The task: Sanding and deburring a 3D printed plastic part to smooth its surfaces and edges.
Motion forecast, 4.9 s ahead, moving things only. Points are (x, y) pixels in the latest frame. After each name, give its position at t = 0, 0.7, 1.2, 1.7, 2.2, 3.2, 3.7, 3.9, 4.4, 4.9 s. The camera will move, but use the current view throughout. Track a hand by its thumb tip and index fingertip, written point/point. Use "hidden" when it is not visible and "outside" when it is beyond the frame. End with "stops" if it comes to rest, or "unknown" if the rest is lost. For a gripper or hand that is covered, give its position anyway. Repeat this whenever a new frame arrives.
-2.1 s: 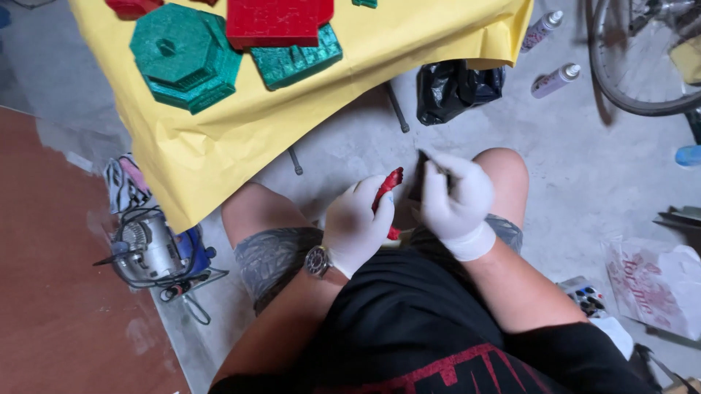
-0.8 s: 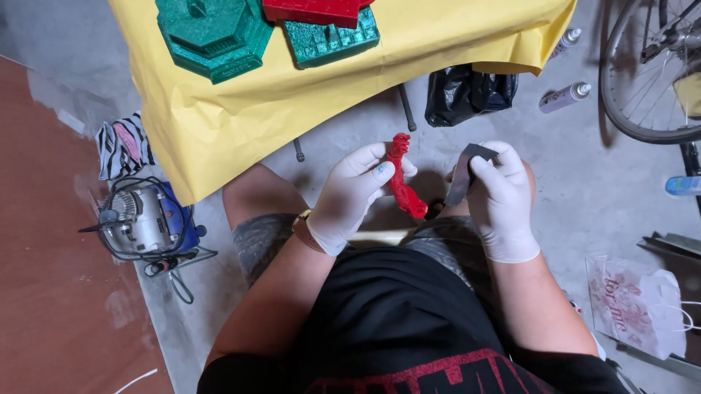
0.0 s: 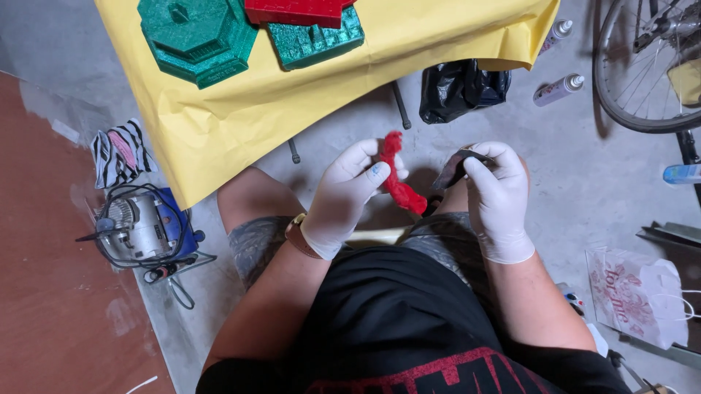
red 3D printed figure arm: (394, 181) (370, 165) (368, 161) (319, 44) outside outside outside outside hidden hidden
red 3D printed figure arm: hidden hidden hidden outside outside outside (369, 149) (370, 174) (393, 189) (393, 190)
dark gray folded sandpaper piece: (453, 171) (447, 180) (444, 177) (430, 164) (429, 162) (437, 156) (411, 169) (421, 177) (475, 135) (406, 154)
left hand: (386, 164)/(395, 147) (362, 146)/(369, 143) (358, 139)/(365, 142) (264, 7)/outside outside outside (372, 175)/(354, 145) (355, 189)/(372, 155) (395, 198)/(388, 195) (401, 194)/(389, 190)
right hand: (452, 157)/(463, 151) (448, 166)/(453, 157) (444, 162)/(447, 155) (433, 150)/(432, 149) (424, 156)/(426, 146) (437, 141)/(438, 138) (400, 166)/(406, 158) (403, 187)/(409, 179) (487, 127)/(488, 115) (417, 176)/(410, 144)

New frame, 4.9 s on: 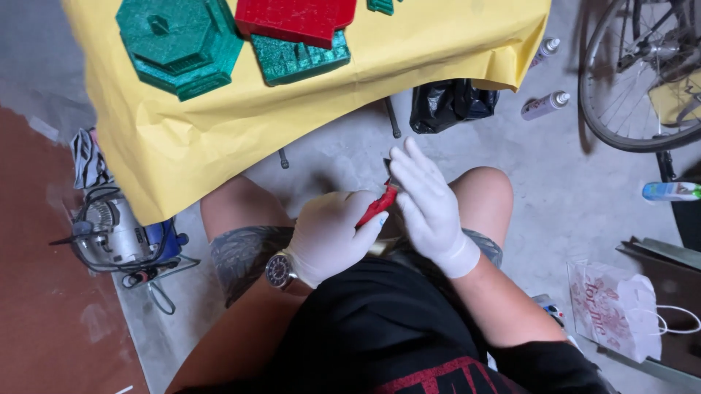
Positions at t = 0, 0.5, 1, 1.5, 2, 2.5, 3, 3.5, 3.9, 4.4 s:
red 3D printed figure arm: (376, 208) (371, 206) (374, 205) (371, 201) (366, 201) (367, 198) (359, 195) (363, 210) (362, 197) (348, 198)
dark gray folded sandpaper piece: (390, 173) (389, 177) (402, 152) hidden hidden hidden hidden hidden (412, 159) hidden
left hand: (384, 212)/(373, 207) (386, 211)/(375, 199) (390, 207)/(379, 201) (384, 207)/(374, 201) (385, 203)/(379, 204) (375, 202)/(373, 198) (375, 196)/(368, 195) (379, 210)/(370, 206) (370, 204)/(363, 197) (362, 197)/(361, 217)
right hand: (400, 195)/(394, 163) (400, 196)/(388, 162) (401, 203)/(391, 170) (398, 191)/(386, 162) (398, 203)/(382, 175) (400, 188)/(385, 171) (387, 195)/(371, 172) (395, 201)/(375, 191) (424, 170)/(408, 151) (385, 206)/(366, 181)

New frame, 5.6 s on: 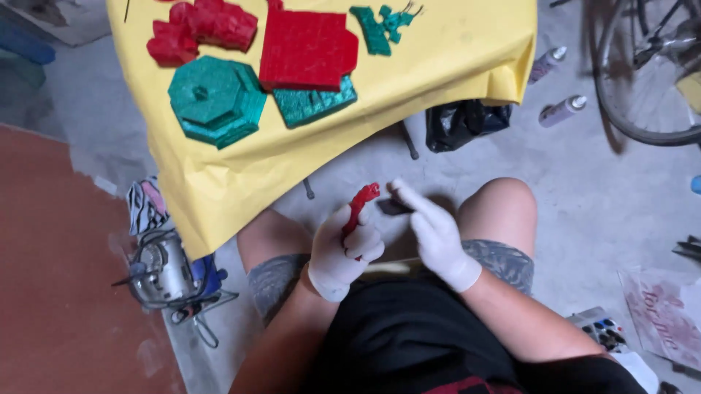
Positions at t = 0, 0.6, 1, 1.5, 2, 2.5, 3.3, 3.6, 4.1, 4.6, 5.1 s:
red 3D printed figure arm: (357, 209) (360, 215) (365, 222) (362, 235) (374, 234) (380, 229) (385, 219) (368, 216) (370, 215) (367, 221) (382, 229)
dark gray folded sandpaper piece: (394, 204) (411, 184) (427, 187) (424, 202) (412, 219) (425, 231) (410, 219) (423, 205) (404, 212) (389, 208) (395, 206)
left hand: (349, 209)/(361, 221) (352, 211)/(364, 224) (362, 220)/(375, 227) (361, 219)/(380, 229) (368, 214)/(392, 220) (375, 221)/(391, 225) (378, 223)/(375, 230) (360, 208)/(373, 209) (364, 195)/(380, 198) (368, 200)/(375, 211) (378, 204)/(377, 221)
right hand: (415, 212)/(400, 188) (438, 194)/(427, 167) (452, 180)/(441, 159) (427, 191)/(437, 180) (407, 207)/(415, 192) (416, 211)/(414, 208) (417, 218)/(414, 214) (417, 192)/(415, 188) (398, 197)/(401, 202) (398, 208)/(393, 200) (401, 207)/(399, 209)

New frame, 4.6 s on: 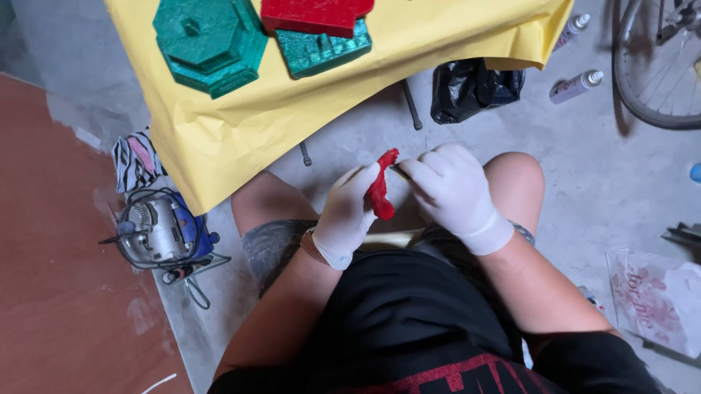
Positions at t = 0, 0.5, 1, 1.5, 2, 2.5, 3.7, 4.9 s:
red 3D printed figure arm: (379, 187) (394, 197) (393, 196) (371, 182) (372, 186) (372, 193) (370, 192) (362, 194)
dark gray folded sandpaper piece: (403, 175) (411, 174) (405, 173) (435, 154) (428, 176) (432, 179) (435, 163) (419, 169)
left hand: (382, 165)/(388, 177) (392, 171)/(389, 189) (391, 173)/(388, 191) (367, 163)/(370, 180) (367, 167)/(381, 175) (374, 175)/(380, 183) (364, 174)/(372, 188) (370, 176)/(370, 187)
right hand: (412, 177)/(408, 167) (417, 175)/(415, 177) (406, 179)/(407, 177) (436, 162)/(434, 150) (424, 162)/(423, 154) (429, 164)/(429, 159) (445, 168)/(448, 168) (427, 174)/(423, 162)

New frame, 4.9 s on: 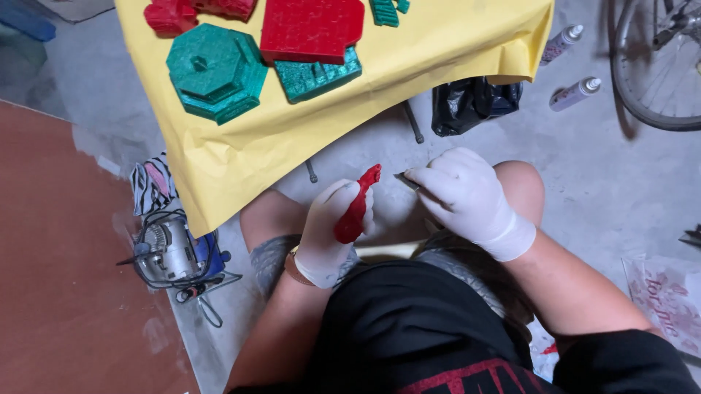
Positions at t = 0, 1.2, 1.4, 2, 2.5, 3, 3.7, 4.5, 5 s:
red 3D printed figure arm: (357, 207) (366, 220) (365, 224) (361, 221) (383, 217) (385, 216) (382, 215) (376, 205) (382, 196)
dark gray folded sandpaper piece: (409, 180) (414, 189) (425, 173) (423, 190) (434, 174) (406, 173) (419, 170) (424, 172) (437, 172)
left hand: (364, 189)/(365, 200) (370, 200)/(372, 205) (370, 204)/(373, 208) (369, 202)/(378, 208) (382, 204)/(401, 216) (383, 198)/(403, 190) (383, 198)/(400, 195) (371, 189)/(388, 187) (381, 189)/(390, 198)
right hand: (417, 185)/(411, 173) (422, 190)/(413, 187) (421, 170)/(419, 168) (416, 182)/(417, 180) (431, 165)/(426, 159) (399, 174)/(401, 169) (407, 168)/(405, 164) (412, 166)/(412, 160) (428, 163)/(433, 150)

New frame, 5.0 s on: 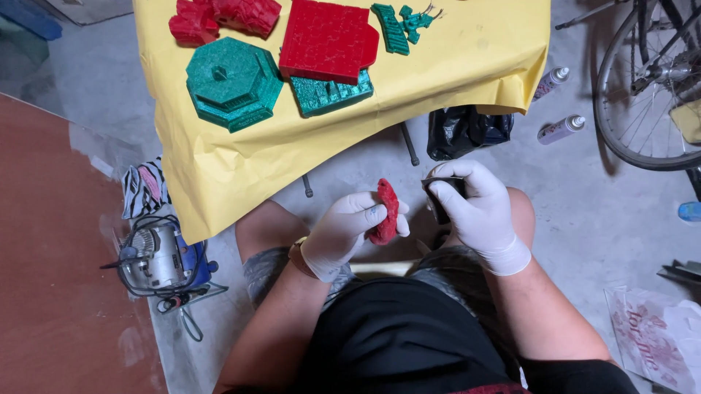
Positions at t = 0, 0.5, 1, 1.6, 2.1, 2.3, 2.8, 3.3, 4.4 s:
red 3D printed figure arm: (387, 213) (394, 218) (400, 215) (401, 213) (405, 210) (409, 213) (408, 212) (408, 211) (404, 195)
dark gray folded sandpaper piece: (440, 194) (438, 184) (439, 184) (430, 197) (446, 197) (452, 189) (459, 185) (466, 200) (462, 193)
left hand: (386, 206)/(393, 216) (393, 204)/(405, 226) (398, 204)/(411, 212) (400, 204)/(411, 210) (399, 201)/(414, 219) (405, 210)/(420, 229) (404, 206)/(418, 221) (410, 205)/(427, 205) (399, 193)/(412, 194)
right hand: (432, 185)/(438, 173) (416, 184)/(420, 179) (413, 187)/(418, 181) (408, 198)/(415, 194) (424, 199)/(433, 189) (431, 188)/(440, 180) (442, 182)/(451, 175) (445, 201)/(459, 193) (443, 194)/(453, 185)

